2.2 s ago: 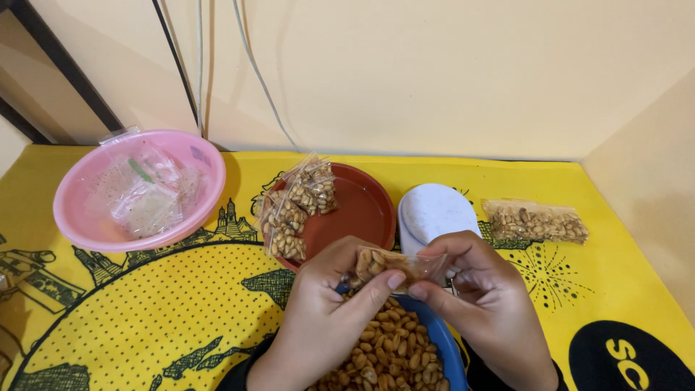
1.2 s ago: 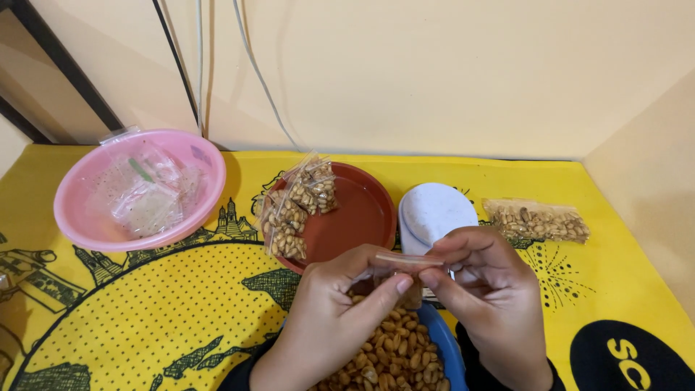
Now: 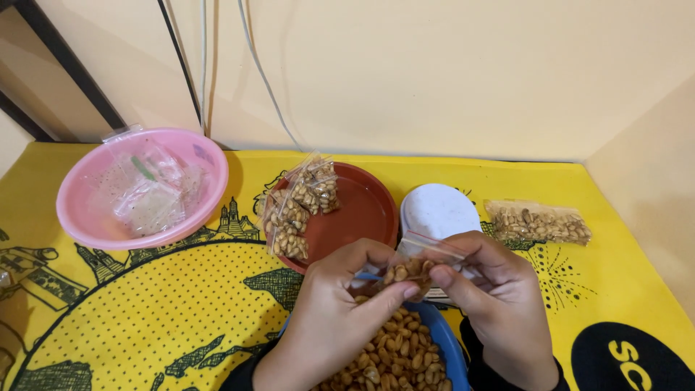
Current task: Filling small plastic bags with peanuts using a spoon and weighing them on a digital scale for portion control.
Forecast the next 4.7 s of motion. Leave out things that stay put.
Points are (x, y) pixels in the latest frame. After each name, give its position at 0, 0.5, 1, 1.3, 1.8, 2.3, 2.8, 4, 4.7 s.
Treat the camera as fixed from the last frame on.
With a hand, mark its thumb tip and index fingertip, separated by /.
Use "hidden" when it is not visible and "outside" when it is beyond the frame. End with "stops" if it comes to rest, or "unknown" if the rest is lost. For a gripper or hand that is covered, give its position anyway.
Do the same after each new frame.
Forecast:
small zip bag of peanuts: (415, 268) (410, 269) (411, 271) (414, 271) (427, 264) (414, 271) (419, 271) (411, 260) (397, 275)
left hand: (414, 286)/(402, 272) (414, 288)/(397, 267) (416, 287)/(400, 268) (424, 297)/(414, 283) (403, 274)/(405, 262) (404, 272)/(399, 268) (410, 282)/(406, 268) (406, 282)/(396, 251) (390, 275)/(387, 272)
right hand: (434, 269)/(433, 257) (437, 264)/(443, 261) (429, 276)/(437, 261) (435, 272)/(449, 261) (435, 268)/(433, 256) (426, 273)/(421, 265) (450, 271)/(432, 245) (429, 269)/(432, 243) (401, 296)/(405, 241)

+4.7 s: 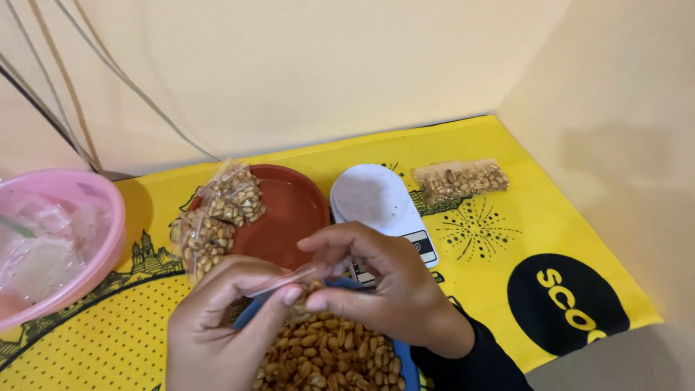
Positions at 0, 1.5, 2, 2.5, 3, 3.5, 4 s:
small zip bag of peanuts: (299, 289) (465, 178) (463, 181) (454, 179) (465, 180) stops
right hand: (308, 309)/(303, 249) (480, 170)/(484, 167) (470, 169)/(464, 156) (455, 176)/(452, 162) (429, 209)/(432, 177) (459, 308)/(465, 277) (459, 313)/(463, 286)

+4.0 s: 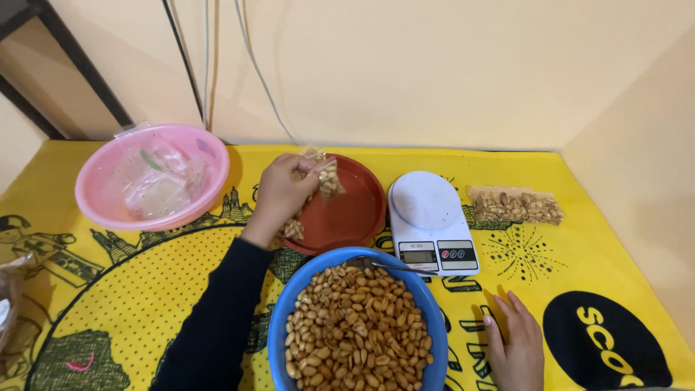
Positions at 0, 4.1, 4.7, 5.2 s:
small zip bag of peanuts: (316, 171) outside outside outside
left hand: (314, 174)/(314, 175) outside outside outside/(394, 382)
right hand: (488, 318)/(496, 297) outside outside outside

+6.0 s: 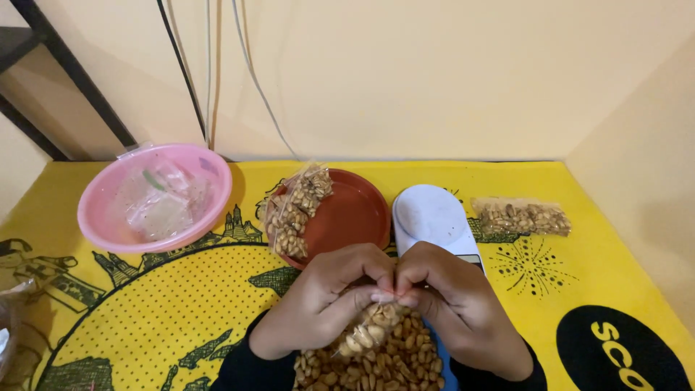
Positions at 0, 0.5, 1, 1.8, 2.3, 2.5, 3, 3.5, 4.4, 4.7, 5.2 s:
small zip bag of peanuts: (371, 326) (378, 317) (384, 273) (345, 302) (272, 355) (276, 355) (283, 358) stops
metal spoon: (393, 285) (393, 285) (393, 285) (393, 285) (390, 285) (412, 293) (374, 366) outside (385, 301) (412, 331) (400, 343)
left hand: (387, 289)/(390, 294) (380, 281)/(383, 286) (386, 254)/(409, 266) (337, 318)/(352, 296) (265, 368)/(284, 348) (268, 373)/(284, 351) (277, 375)/(289, 353) (277, 375)/(290, 352) (281, 371)/(295, 353) (282, 373)/(294, 350) (294, 373)/(289, 334)
right hand: (405, 291)/(403, 299) (417, 291)/(410, 298) (408, 268)/(405, 261) (423, 312)/(412, 288) (419, 304)/(418, 288) (439, 322)/(440, 308) (405, 383)/(399, 371) outside (419, 318)/(414, 309) (449, 342)/(442, 332) (442, 353)/(429, 339)

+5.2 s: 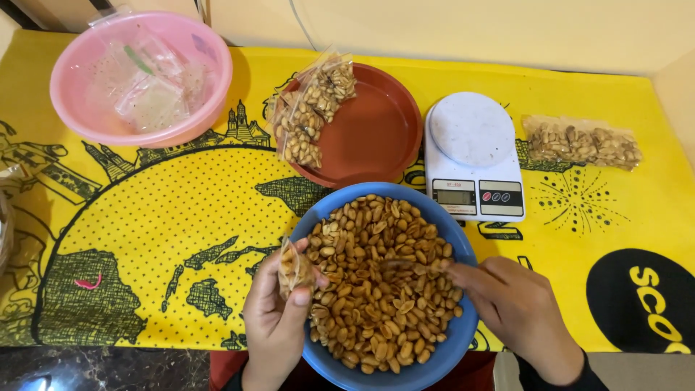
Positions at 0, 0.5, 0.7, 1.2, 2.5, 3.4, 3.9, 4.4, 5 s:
small zip bag of peanuts: (293, 270) (327, 261) (334, 257) (376, 260) (399, 254) (504, 112) (482, 119) stops
metal spoon: (419, 268) (378, 294) (410, 258) (418, 228) (433, 237) stops
left hand: (303, 290)/(299, 249) (338, 281)/(333, 229) (346, 277)/(344, 230) (370, 273)/(381, 248) (390, 228)/(426, 253) (351, 128)/(348, 93) (303, 143)/(304, 125) (305, 147)/(307, 128) (299, 147)/(303, 130)
right hand: (465, 283)/(453, 268) (422, 313)/(415, 299) (449, 284)/(441, 269) (452, 254)/(447, 234) (441, 269)/(438, 216) (504, 109)/(507, 103) (489, 115)/(501, 107) (510, 108)/(518, 102) (526, 103)/(526, 103)

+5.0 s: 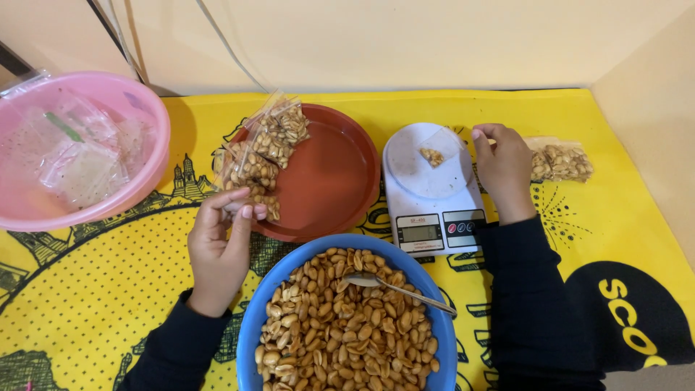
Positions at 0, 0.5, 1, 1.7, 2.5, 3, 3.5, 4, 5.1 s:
small zip bag of peanuts: (438, 151) (438, 151) (438, 151) (424, 156) (335, 281) (299, 254) (289, 246) stops
metal spoon: (396, 288) (396, 288) (396, 288) (396, 288) (396, 288) (390, 267) (372, 246) (362, 251) (388, 243)
left hand: (246, 209)/(248, 191) (244, 207)/(246, 190) (244, 208)/(246, 191) (260, 216)/(263, 193) (312, 271)/(374, 246) (279, 243)/(322, 213) (267, 233)/(303, 207) (263, 227)/(302, 205) (267, 226)/(306, 209)
right hand: (477, 130)/(477, 129) (472, 133)/(468, 133) (461, 142)/(463, 139) (443, 163)/(443, 161) (393, 284)/(402, 251) (430, 286)/(427, 273) (399, 207)/(390, 219) (381, 229)/(378, 224) (413, 210)/(407, 217)

